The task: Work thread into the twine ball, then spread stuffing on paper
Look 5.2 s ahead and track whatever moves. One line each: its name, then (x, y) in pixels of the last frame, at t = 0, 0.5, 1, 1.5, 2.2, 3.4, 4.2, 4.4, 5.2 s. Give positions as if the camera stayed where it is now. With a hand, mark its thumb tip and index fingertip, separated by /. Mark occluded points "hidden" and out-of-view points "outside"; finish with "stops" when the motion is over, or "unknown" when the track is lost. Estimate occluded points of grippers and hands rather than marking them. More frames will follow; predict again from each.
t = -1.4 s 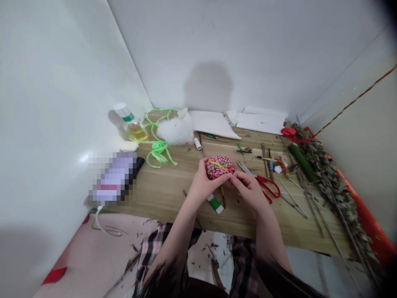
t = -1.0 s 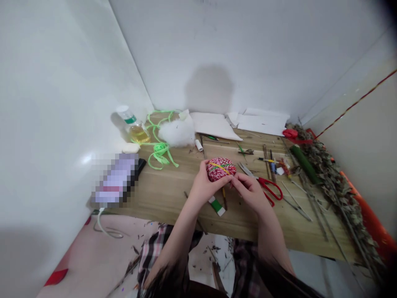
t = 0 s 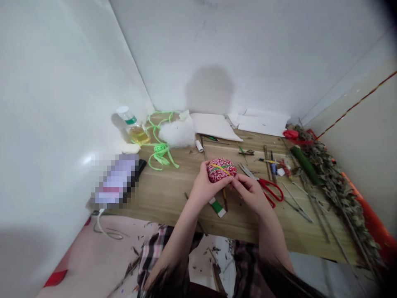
left hand: (231, 178)/(213, 163) (227, 174)/(212, 163) (225, 170)/(212, 163) (223, 165)/(217, 161) (221, 161)/(227, 165) (232, 174)/(219, 164) (219, 162)/(220, 161) (220, 162)/(224, 164) (215, 158)/(221, 162)

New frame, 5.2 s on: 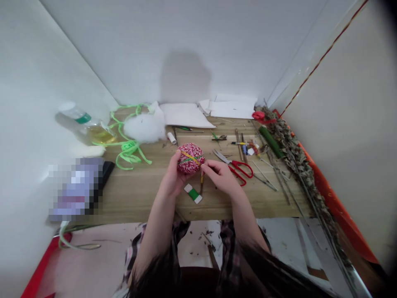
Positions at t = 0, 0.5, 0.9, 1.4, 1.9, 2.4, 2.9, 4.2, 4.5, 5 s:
left hand: (182, 149)/(192, 151) (189, 154)/(188, 149) (199, 161)/(189, 152) (196, 157)/(191, 153) (193, 155)/(192, 153) (192, 154)/(193, 152) (195, 157)/(191, 155) (194, 154)/(195, 155) (193, 153)/(193, 152) (201, 159)/(194, 153)

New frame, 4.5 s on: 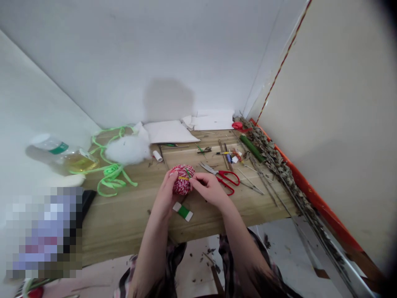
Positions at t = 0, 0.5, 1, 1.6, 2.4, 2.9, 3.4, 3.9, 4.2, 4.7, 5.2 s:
left hand: (178, 170)/(180, 169) (187, 176)/(181, 169) (178, 173)/(176, 167) (173, 169)/(173, 167) (171, 169)/(171, 166) (175, 170)/(175, 167) (173, 171)/(172, 168) (173, 172)/(172, 169) (179, 173)/(173, 168) (173, 172)/(172, 168) (173, 171)/(174, 167)

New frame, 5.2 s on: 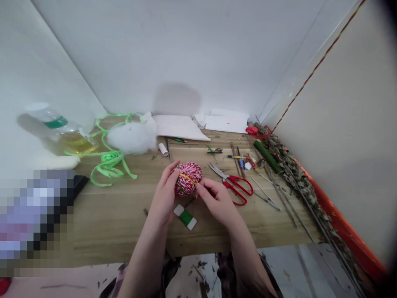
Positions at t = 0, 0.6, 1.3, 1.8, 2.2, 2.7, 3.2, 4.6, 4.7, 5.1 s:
red and white twine ball: (188, 179) (188, 177) (189, 178) (189, 176) (189, 176) (186, 174) (183, 172) (189, 175) stops
left hand: (181, 167)/(181, 163) (192, 171)/(186, 166) (193, 170)/(190, 168) (184, 165)/(188, 164) (200, 177)/(188, 167) (189, 169)/(177, 161) (183, 165)/(175, 161) (187, 167)/(185, 163) (188, 167)/(185, 163) (192, 170)/(186, 164)
right hand: (196, 187)/(200, 199) (201, 181)/(205, 196) (200, 181)/(203, 196) (198, 184)/(200, 197) (198, 183)/(201, 196) (197, 184)/(199, 196) (197, 183)/(199, 195) (199, 182)/(198, 190) stops

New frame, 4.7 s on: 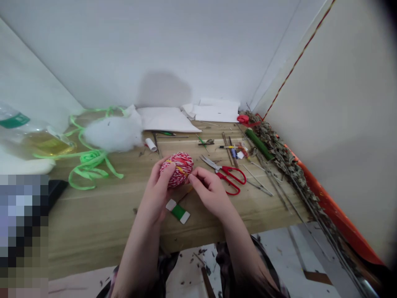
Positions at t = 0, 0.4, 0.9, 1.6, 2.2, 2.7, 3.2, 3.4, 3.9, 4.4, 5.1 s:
white card of green thread: (178, 212) (178, 212) (178, 212) (178, 212) (178, 212) (178, 212) (179, 213) (179, 214) (176, 204) (193, 180) (190, 184)
thin yellow and brown craft tool: (185, 196) (185, 196) (185, 196) (185, 196) (185, 196) (185, 196) (185, 196) (185, 196) (185, 188) hidden hidden
left hand: (175, 162)/(173, 158) (180, 164)/(174, 158) (175, 160)/(177, 160) (189, 171)/(179, 161) (187, 168)/(177, 160) (183, 165)/(175, 161) (180, 164)/(176, 161) (180, 163)/(177, 161) (177, 164)/(174, 158) (179, 163)/(176, 159) (175, 161)/(185, 161)
right hand: (189, 177)/(188, 185) (189, 177)/(190, 186) (186, 180)/(185, 188) (186, 179)/(190, 189) (186, 181)/(188, 190) (186, 181)/(187, 190) (189, 179)/(190, 187) (189, 178)/(189, 187) (192, 172)/(193, 182) (197, 170)/(195, 178) (198, 170)/(195, 176)

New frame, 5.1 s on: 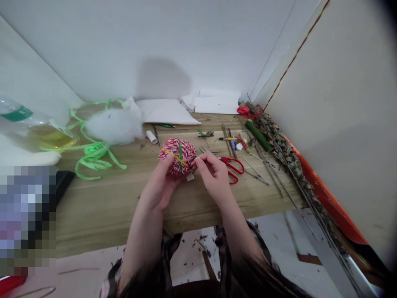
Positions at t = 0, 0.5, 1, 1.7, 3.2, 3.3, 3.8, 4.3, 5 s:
red and white twine ball: (177, 157) (178, 157) (171, 154) (169, 154) (178, 157) (178, 157) (174, 156) (174, 156) (172, 154)
left hand: (175, 152)/(185, 152) (176, 152)/(186, 151) (168, 150)/(174, 147) (167, 149)/(171, 147) (178, 154)/(175, 148) (178, 154)/(175, 148) (176, 153)/(172, 149) (176, 153)/(172, 147) (163, 147)/(173, 145)
right hand: (197, 160)/(194, 166) (196, 159)/(194, 166) (196, 160)/(193, 169) (194, 164)/(194, 174) (194, 172)/(193, 167) (195, 173)/(193, 169) (195, 172)/(192, 168) (195, 172)/(191, 168) (192, 165)/(194, 164)

